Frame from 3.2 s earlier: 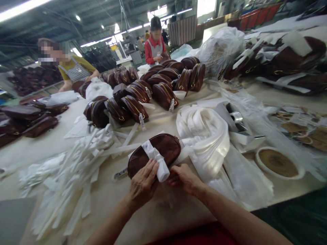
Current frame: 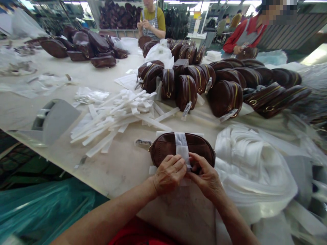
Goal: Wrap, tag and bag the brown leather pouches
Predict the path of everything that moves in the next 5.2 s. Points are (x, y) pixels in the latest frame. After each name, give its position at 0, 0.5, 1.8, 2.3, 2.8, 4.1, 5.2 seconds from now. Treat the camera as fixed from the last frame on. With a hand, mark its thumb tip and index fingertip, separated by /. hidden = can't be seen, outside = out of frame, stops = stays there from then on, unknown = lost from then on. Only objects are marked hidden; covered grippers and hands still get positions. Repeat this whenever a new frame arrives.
white foam wrapping strip: (184, 174) (181, 185) (184, 191) (184, 180) (184, 180) (181, 149) (188, 156)
left hand: (186, 171)/(187, 167) (189, 183)/(187, 170) (184, 175)/(187, 171) (182, 176)/(187, 171) (181, 176)/(187, 170) (181, 172)/(186, 167) (185, 171)/(194, 168)
right hand: (188, 170)/(188, 155) (189, 171)/(185, 165) (196, 212)/(182, 209) (197, 193)/(186, 192) (196, 192)/(185, 193) (185, 154)/(183, 158) outside

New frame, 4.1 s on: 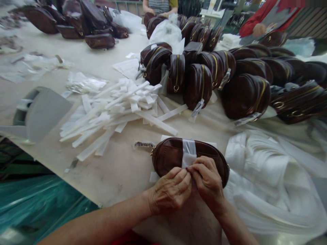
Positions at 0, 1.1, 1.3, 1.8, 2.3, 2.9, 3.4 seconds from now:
brown leather pouch: (190, 162) (168, 154) (167, 152) (168, 152) (187, 157) (193, 164) (192, 163)
white foam wrapping strip: (189, 161) (181, 163) (180, 162) (180, 162) (188, 164) (192, 169) (192, 164)
piece of clear tape: hidden outside outside outside outside (185, 159) (188, 148)
left hand: (187, 190)/(192, 183) (192, 190)/(205, 189) (192, 190)/(206, 190) (194, 193)/(200, 188) (185, 189)/(193, 182) stops
right hand: (192, 167)/(190, 172) outside outside outside outside (192, 159)/(190, 163) (189, 148)/(192, 144)

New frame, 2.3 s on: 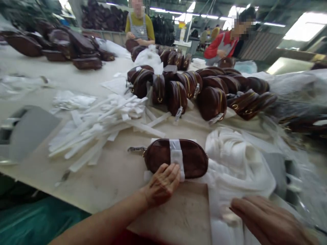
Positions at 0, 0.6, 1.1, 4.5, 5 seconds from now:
brown leather pouch: (176, 159) (173, 158) (175, 159) (176, 167) (176, 167)
piece of clear tape: (229, 208) (173, 155) (174, 146) hidden hidden
right hand: (228, 199)/(224, 208) (178, 154)/(177, 158) (175, 145)/(177, 142) outside unknown

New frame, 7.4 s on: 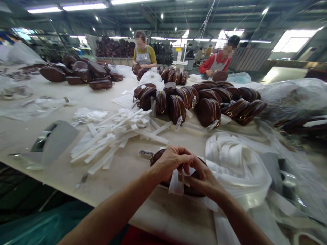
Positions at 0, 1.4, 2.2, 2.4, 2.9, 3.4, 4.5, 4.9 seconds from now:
brown paper hang tag with string: (186, 177) (172, 173) (170, 165) (175, 169) (188, 206) (186, 231) (170, 176) (164, 166)
left hand: (198, 158)/(193, 161) (155, 154)/(155, 147) (168, 156)/(170, 147) (178, 159)/(178, 148) (191, 177)/(186, 157) (161, 189)/(163, 170) (147, 168)/(151, 161) (150, 163)/(157, 159)
right hand: (184, 176)/(182, 162) (177, 175)/(170, 171) (179, 165)/(180, 166) (179, 163)/(179, 160) (197, 184)/(180, 177) (176, 228)/(174, 207) (161, 160)/(160, 160) (152, 151)/(153, 153)

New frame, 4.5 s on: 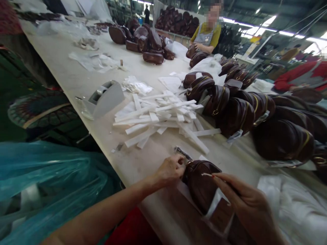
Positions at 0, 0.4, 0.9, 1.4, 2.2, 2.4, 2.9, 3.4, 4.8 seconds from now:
brown leather pouch: (217, 199) (214, 198) (215, 197) (213, 193) (214, 193) (213, 192) (210, 192) stops
white foam wrapping strip: (216, 208) (216, 216) (218, 210) (216, 206) (216, 202) (215, 201) stops
brown paper hang tag with string: (225, 212) (213, 189) (212, 185) (215, 184) (217, 174) (216, 173) (196, 160) (195, 160) (191, 155)
left hand: (181, 171)/(187, 165) (184, 166)/(195, 166) (185, 162)/(190, 160) (185, 160)/(191, 161) (186, 163)/(188, 160) (181, 160)/(185, 159) (173, 151)/(176, 147) (173, 150)/(175, 146) (184, 156)/(183, 156)
right hand: (214, 181)/(209, 178) (199, 159)/(196, 160) (197, 153)/(196, 158) (192, 154)/(194, 163) (188, 157)/(194, 166) (190, 156)/(191, 161) (184, 156)/(182, 159) (184, 156)/(182, 158) (186, 156)/(185, 158)

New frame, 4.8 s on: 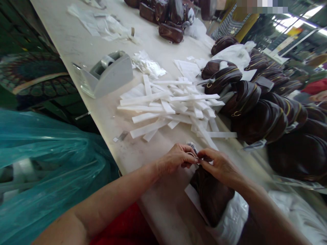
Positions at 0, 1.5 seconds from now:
left hand: (200, 162)/(197, 160) (212, 162)/(207, 145)
right hand: (200, 160)/(197, 160) (203, 156)/(206, 157)

